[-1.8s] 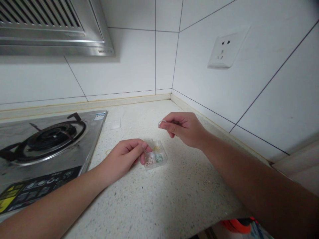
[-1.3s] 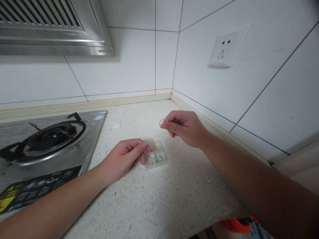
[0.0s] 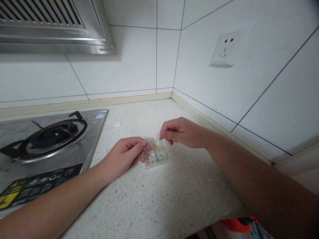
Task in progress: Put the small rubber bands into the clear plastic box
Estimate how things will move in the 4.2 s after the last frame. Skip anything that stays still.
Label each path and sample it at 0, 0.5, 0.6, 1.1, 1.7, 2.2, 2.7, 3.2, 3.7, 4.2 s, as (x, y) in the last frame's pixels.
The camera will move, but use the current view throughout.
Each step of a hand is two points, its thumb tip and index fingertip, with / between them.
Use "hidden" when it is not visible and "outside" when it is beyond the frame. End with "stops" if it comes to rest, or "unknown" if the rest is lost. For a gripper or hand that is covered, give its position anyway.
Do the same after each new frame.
small green rubber band: (160, 136) (160, 155) (160, 156) (160, 157) hidden hidden hidden hidden hidden hidden
small yellow rubber band: (109, 151) (109, 151) (109, 151) (109, 151) (109, 151) (109, 151) (109, 151) (124, 144) (139, 137) (155, 129)
left hand: (148, 141)/(151, 152) (147, 141)/(149, 155) (147, 141)/(149, 154) (147, 141)/(148, 155) (139, 136)/(142, 138) (110, 128)/(111, 125) (110, 144)/(113, 146) (112, 146)/(112, 146) (143, 143)/(142, 142) (154, 128)/(154, 129)
right hand: (159, 137)/(163, 141) (160, 155)/(163, 156) (160, 154)/(163, 156) (160, 153)/(161, 156) (163, 130)/(165, 133) (163, 129)/(166, 132) (163, 130)/(166, 134) (163, 131)/(166, 134) (158, 132)/(158, 135) (156, 130)/(157, 129)

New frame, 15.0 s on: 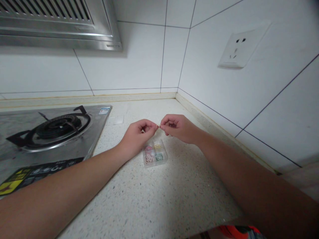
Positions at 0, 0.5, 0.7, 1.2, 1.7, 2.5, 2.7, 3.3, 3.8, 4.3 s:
small yellow rubber band: (159, 127) (159, 127) (160, 126) (160, 127) (160, 127) (158, 141) (158, 145) hidden hidden hidden
left hand: (158, 127)/(157, 129) (158, 127)/(157, 129) (158, 127)/(157, 129) (158, 127)/(157, 129) (154, 123)/(157, 128) stops
right hand: (160, 128)/(162, 129) (160, 128)/(162, 129) (161, 127)/(163, 128) (160, 128)/(163, 128) (161, 125)/(163, 126) (160, 142)/(161, 142) (160, 143)/(160, 144) (162, 135)/(160, 136) (164, 133)/(162, 134) (164, 134)/(163, 135)

